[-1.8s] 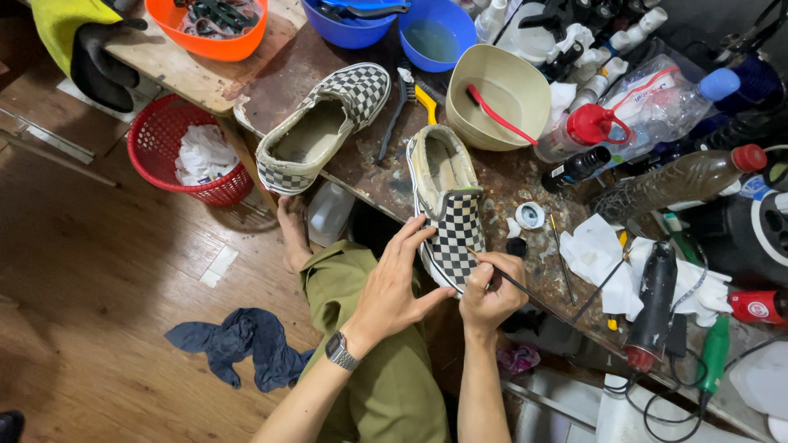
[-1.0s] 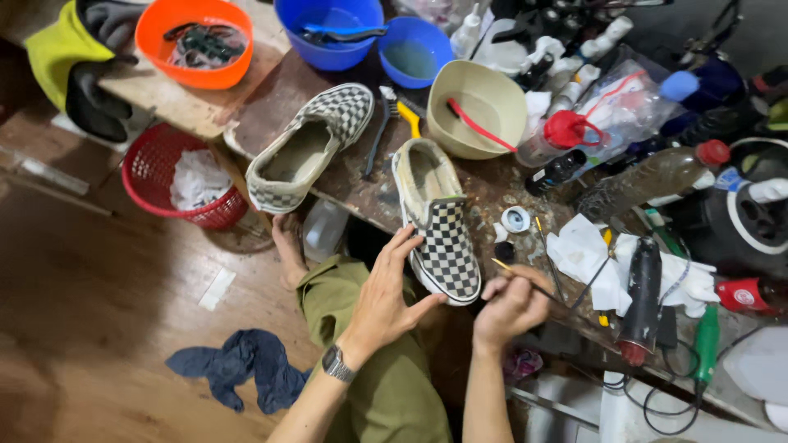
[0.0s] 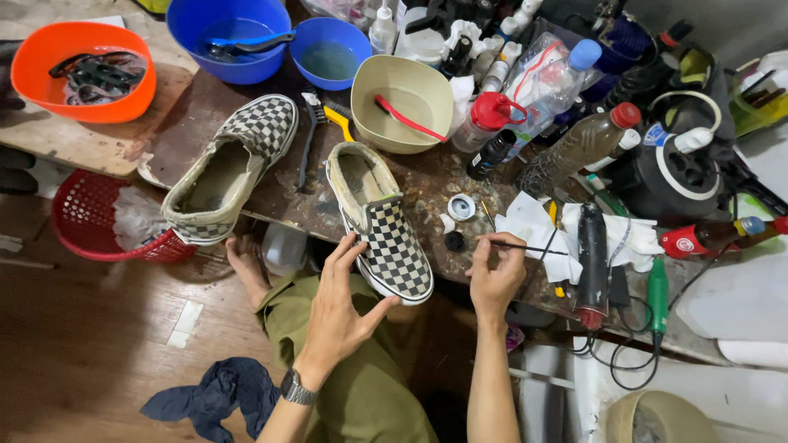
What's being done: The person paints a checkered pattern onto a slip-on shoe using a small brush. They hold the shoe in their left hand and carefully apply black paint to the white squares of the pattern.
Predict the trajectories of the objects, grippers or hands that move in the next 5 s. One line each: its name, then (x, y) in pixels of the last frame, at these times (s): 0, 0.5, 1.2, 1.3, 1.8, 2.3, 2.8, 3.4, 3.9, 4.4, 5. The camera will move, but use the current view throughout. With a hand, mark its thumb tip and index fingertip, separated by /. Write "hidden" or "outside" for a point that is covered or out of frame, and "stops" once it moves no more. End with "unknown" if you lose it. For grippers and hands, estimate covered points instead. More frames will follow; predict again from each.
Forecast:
small black-handled paintbrush: (523, 247) (509, 244) (497, 267) (479, 267) (471, 264) (471, 263) (477, 261) (463, 267) stops
right hand: (487, 239)/(493, 239) (478, 239)/(485, 237) (488, 257)/(485, 253) (463, 254)/(456, 252) (447, 247)/(433, 251) (442, 246)/(429, 253) (456, 252)/(446, 254) (442, 250)/(425, 257) (437, 246)/(421, 256) stops

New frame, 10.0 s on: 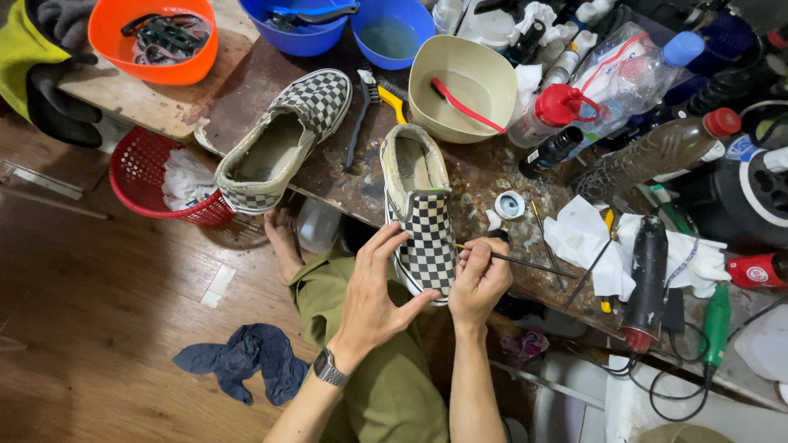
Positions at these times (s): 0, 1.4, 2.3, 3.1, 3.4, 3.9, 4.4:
small black-handled paintbrush: (513, 260) (556, 247) (511, 296) (501, 291) stops
right hand: (490, 242)/(470, 249) (533, 234)/(519, 240) (485, 266)/(480, 265) (476, 262)/(473, 261) stops

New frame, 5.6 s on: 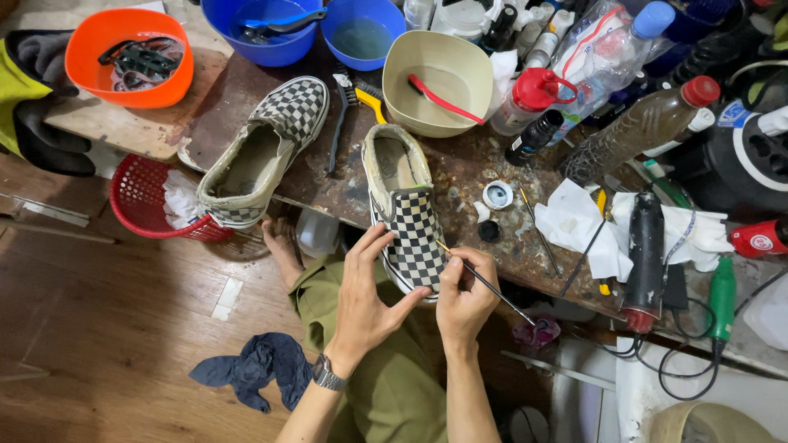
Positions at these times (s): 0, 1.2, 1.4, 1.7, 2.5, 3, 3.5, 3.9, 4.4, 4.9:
small black-handled paintbrush: (486, 283) (489, 282) (488, 282) (488, 284) (550, 263) (550, 237) (543, 235) (536, 243) (504, 237) (498, 236)
right hand: (460, 254)/(455, 252) (461, 256)/(456, 256) (459, 257)/(454, 257) (458, 256)/(454, 257) (534, 250)/(524, 243) (523, 228)/(511, 233) (518, 229)/(509, 231) (510, 236)/(494, 228) (472, 233)/(456, 238) (468, 233)/(453, 239)

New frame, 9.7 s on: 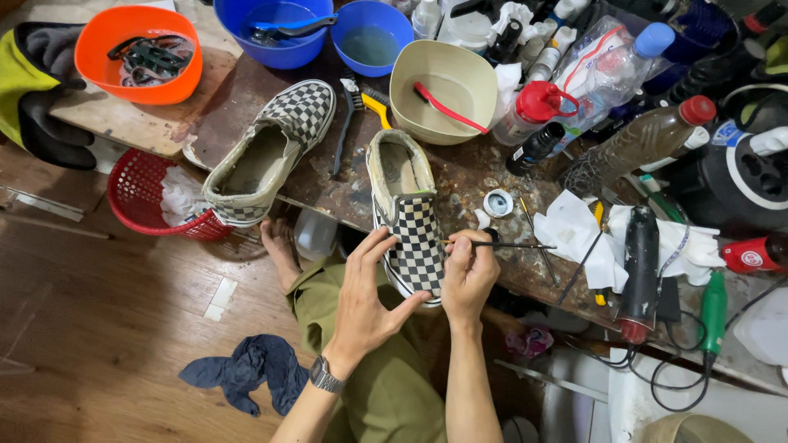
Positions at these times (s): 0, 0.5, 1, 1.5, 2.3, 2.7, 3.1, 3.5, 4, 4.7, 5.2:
checkered slip-on shoe: (408, 217) (408, 216) (408, 216) (408, 216) (406, 220) (405, 222) (393, 233) (387, 239) (304, 273) outside outside
small black-handled paintbrush: (499, 244) (500, 245) (500, 246) (499, 245) (540, 277) (539, 302) (545, 319) (540, 335) (548, 360) (526, 440) outside
left hand: (432, 293)/(395, 236) (432, 294)/(395, 236) (433, 294)/(395, 236) (432, 294)/(394, 237) (431, 297)/(392, 238) (457, 302)/(388, 254) (419, 314)/(363, 284) (409, 306)/(349, 274) (261, 319)/(214, 271) (380, 380)/(435, 359) (393, 371)/(442, 380)
right hand: (469, 237)/(453, 241) (471, 238)/(455, 243) (472, 239)/(455, 244) (469, 238)/(454, 244) (519, 264)/(503, 259) (522, 293)/(503, 288) (531, 312)/(512, 306) (525, 327)/(504, 319) (534, 350)/(513, 345) (484, 427)/(467, 426) (466, 440)/(456, 437)

